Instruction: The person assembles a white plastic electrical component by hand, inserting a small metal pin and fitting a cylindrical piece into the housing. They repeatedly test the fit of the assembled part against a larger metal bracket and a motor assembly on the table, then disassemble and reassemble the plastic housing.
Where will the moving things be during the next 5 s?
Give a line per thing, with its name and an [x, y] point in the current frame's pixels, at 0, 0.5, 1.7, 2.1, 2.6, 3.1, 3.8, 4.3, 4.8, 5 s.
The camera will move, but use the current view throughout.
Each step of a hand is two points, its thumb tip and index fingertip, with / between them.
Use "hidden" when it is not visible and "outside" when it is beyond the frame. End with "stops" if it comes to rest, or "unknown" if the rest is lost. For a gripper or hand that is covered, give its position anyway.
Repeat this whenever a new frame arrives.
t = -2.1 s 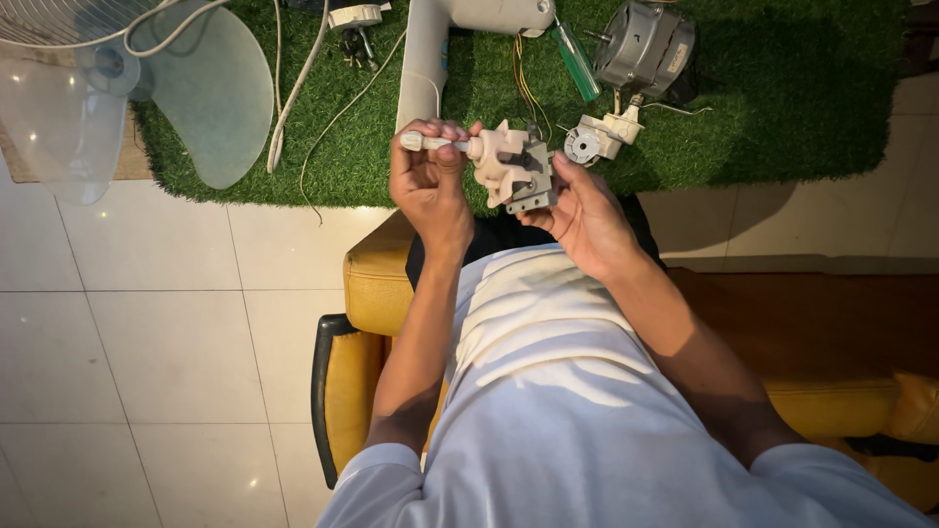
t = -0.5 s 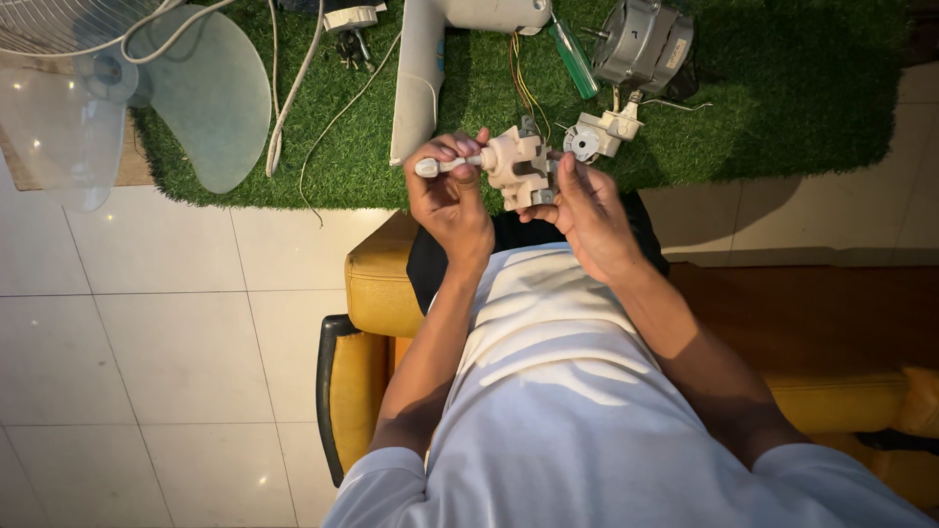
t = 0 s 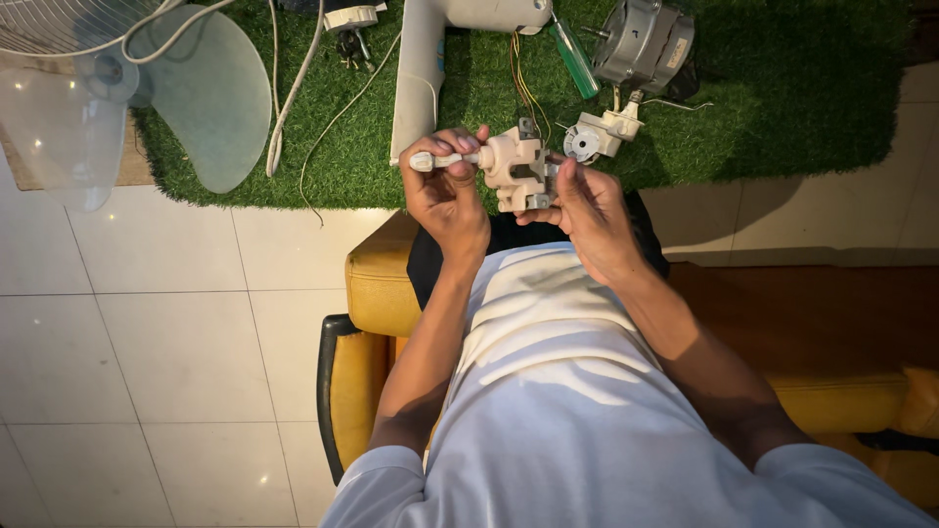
white plastic gearbox housing with shaft: [514, 167] [510, 166] [496, 195] [488, 197] [472, 208] [503, 197] [544, 224] [547, 175] [532, 158] [514, 159]
gray metal bracket with round gear: [546, 176] [540, 176] [528, 192] [520, 194] [509, 197] [542, 182] [581, 193] [594, 158] [566, 150] [578, 134]
left hand: [464, 162]/[450, 148] [461, 153]/[450, 136] [467, 201]/[514, 149] [456, 210]/[500, 162] [449, 217]/[481, 160] [486, 217]/[499, 158] [569, 252]/[522, 189] [532, 198]/[498, 157] [512, 169]/[503, 154] [488, 168]/[493, 158]
right hand: [568, 162]/[522, 166] [559, 179]/[522, 173] [518, 228]/[528, 168] [512, 228]/[522, 177] [500, 237]/[518, 163] [511, 220]/[545, 151] [561, 245]/[570, 164] [565, 203]/[596, 130] [576, 153]/[569, 142] [604, 140]/[592, 137]

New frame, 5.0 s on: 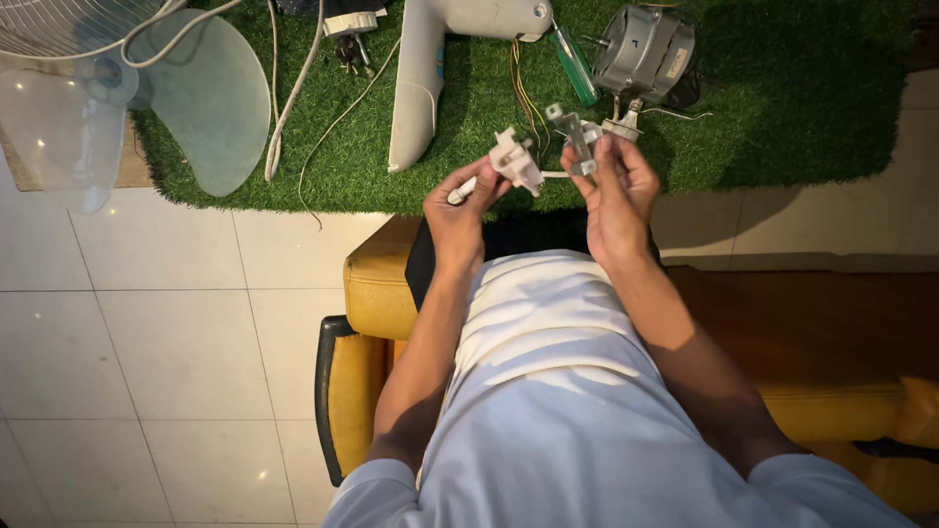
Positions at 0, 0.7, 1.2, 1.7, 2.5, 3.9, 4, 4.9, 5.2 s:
white plastic gearbox housing with shaft: [514, 161] [498, 179] [496, 182] [480, 168] [474, 174] [517, 143] stops
gray metal bracket with round gear: [577, 138] [567, 77] [537, 81] [530, 101] stops
small metal pin: hidden hidden hidden hidden hidden [580, 147] [581, 148] [574, 153] [545, 177]
left hand: [487, 170]/[492, 160] [486, 179]/[482, 169] [486, 176]/[488, 169] [480, 171]/[481, 165] [481, 168]/[482, 166] [459, 154]/[457, 115] [458, 153]/[454, 114] [473, 151]/[486, 147] [528, 180]/[528, 167]
right hand: [603, 143]/[592, 140] [568, 87]/[582, 73] [541, 109]/[559, 90] [507, 103]/[504, 89] [478, 81]/[474, 68] [588, 145]/[585, 139] [591, 147]/[588, 140] [581, 156]/[578, 148] [559, 179]/[556, 170]

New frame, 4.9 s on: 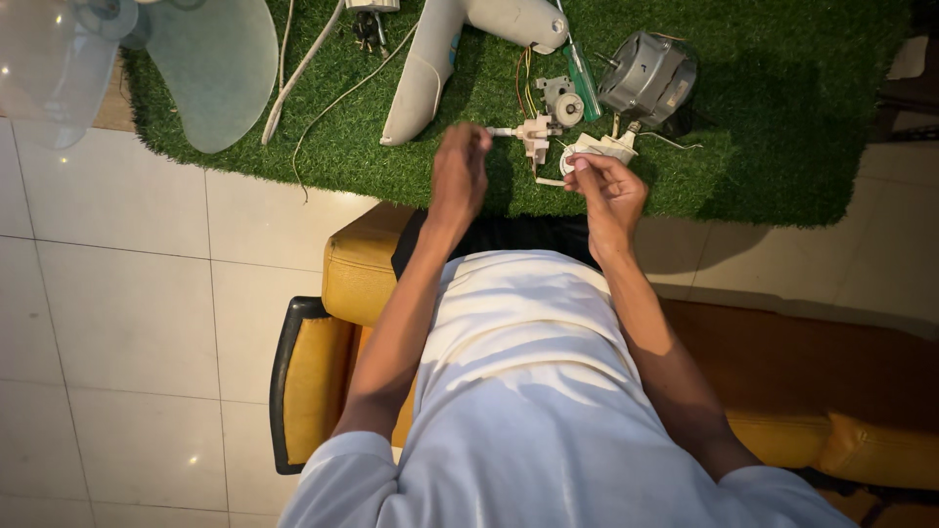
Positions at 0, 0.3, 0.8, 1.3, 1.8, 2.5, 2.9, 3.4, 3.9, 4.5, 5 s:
white L-shaped fan neck: [448, 13] [448, 13] [448, 13] [448, 13] [448, 13] [448, 13] [448, 13] [435, 24] [412, 43] stops
small metal pin: [572, 161] [544, 178] [568, 204] [569, 222] [568, 232] [551, 235] [566, 142] hidden hidden hidden hidden
left hand: [474, 144]/[488, 143] [527, 179]/[530, 166] [555, 209]/[555, 192] [557, 227]/[556, 215] [556, 230]/[559, 228] [548, 233]/[544, 226] [440, 196]/[438, 193] [418, 115]/[417, 110] [474, 148]/[474, 148] [529, 178]/[527, 168] [537, 163]/[538, 157]
right hand: [578, 165]/[576, 157] [557, 182]/[555, 173] [583, 209]/[586, 196] [580, 223]/[589, 210] [576, 234]/[580, 223] [563, 243]/[564, 226] [580, 159]/[569, 139] [527, 162]/[563, 108] [547, 149]/[550, 132] [549, 161]/[552, 143] [562, 154]/[566, 136]

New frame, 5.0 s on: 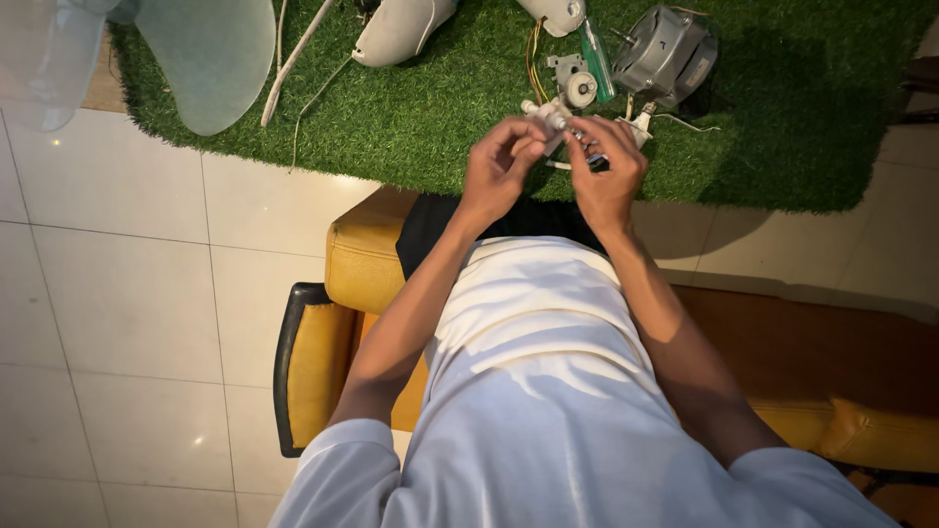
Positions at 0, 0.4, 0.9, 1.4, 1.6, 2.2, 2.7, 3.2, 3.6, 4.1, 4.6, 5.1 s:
white plastic gearbox housing with shaft: [549, 122] [560, 120] [573, 114] [571, 118] [571, 118] [568, 115] [563, 115] [543, 102] [550, 114] [560, 119] [554, 115] [544, 118]
left hand: [543, 147]/[544, 141] [568, 106]/[569, 97] [577, 105]/[578, 95] [573, 98]/[577, 91] [571, 93]/[575, 86] [577, 86]/[582, 79] [574, 92]/[578, 84] [535, 81]/[537, 70] [540, 110]/[539, 97] [549, 123]/[547, 109] [552, 160]/[553, 148] [515, 120]/[513, 112]
right hand: [569, 137]/[574, 119] [578, 130]/[585, 111] [577, 123]/[587, 112] [634, 116]/[642, 84] [584, 132]/[586, 113] [594, 121]/[592, 113] [575, 133]/[580, 114] [557, 119]/[562, 102] [567, 111]/[565, 93] [573, 114]/[575, 104] [569, 117]/[576, 105] [558, 128]/[561, 109]

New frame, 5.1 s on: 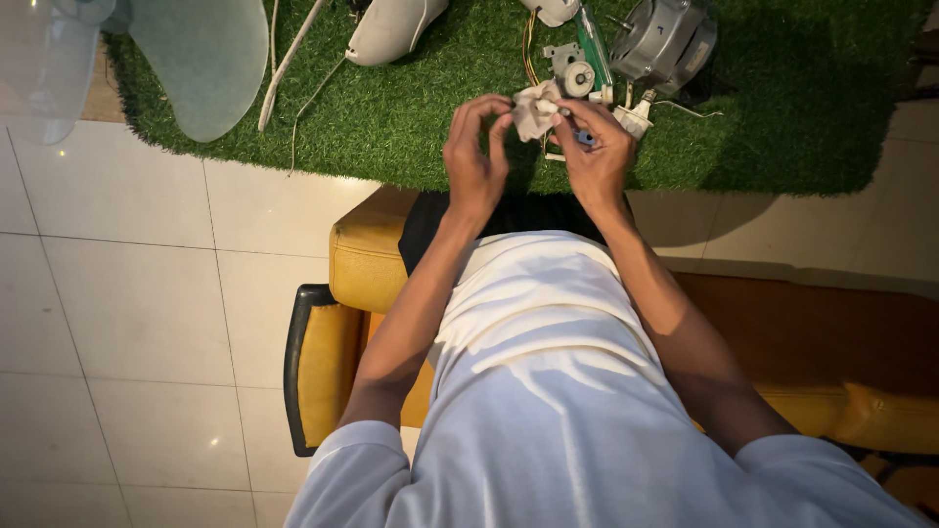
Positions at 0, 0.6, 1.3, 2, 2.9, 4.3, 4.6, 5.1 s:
white plastic gearbox housing with shaft: [537, 111] [539, 124] [533, 124] [518, 133] [512, 141] [496, 134] stops
left hand: [510, 115]/[508, 106] [522, 117]/[521, 109] [513, 127]/[511, 119] [496, 137]/[501, 142] [494, 147]/[499, 151] [484, 136]/[479, 131] stops
right hand: [555, 121]/[557, 101] [554, 121]/[557, 105] [547, 129]/[549, 112] [530, 146]/[533, 131] [516, 159]/[520, 145] [504, 149]/[505, 141] stops

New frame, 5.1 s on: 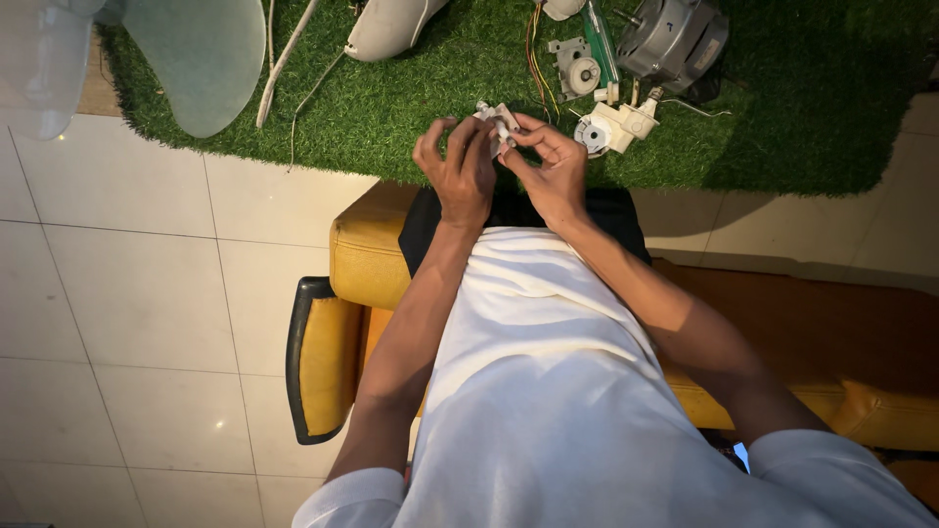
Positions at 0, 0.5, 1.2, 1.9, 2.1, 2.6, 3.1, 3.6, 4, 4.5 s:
white plastic gearbox housing with shaft: [499, 129] [499, 130] [513, 115] [506, 125] [505, 123] [503, 123] [498, 124] [504, 137] [504, 137] [517, 133]
left hand: [492, 132]/[486, 125] [493, 135]/[489, 125] [503, 122]/[497, 115] [503, 104]/[500, 99] [501, 98]/[501, 95] [504, 98]/[505, 96] [498, 95]/[501, 94] [481, 93]/[497, 102] [478, 87]/[493, 100] [480, 63]/[500, 82]
right hand: [505, 151]/[508, 143] [504, 151]/[509, 142] [531, 117]/[536, 107] [516, 120]/[516, 99] [515, 111]/[515, 97] [520, 108]/[521, 97] [519, 112]/[515, 102] [533, 93]/[532, 89] [555, 77]/[550, 71] [524, 159]/[529, 119]

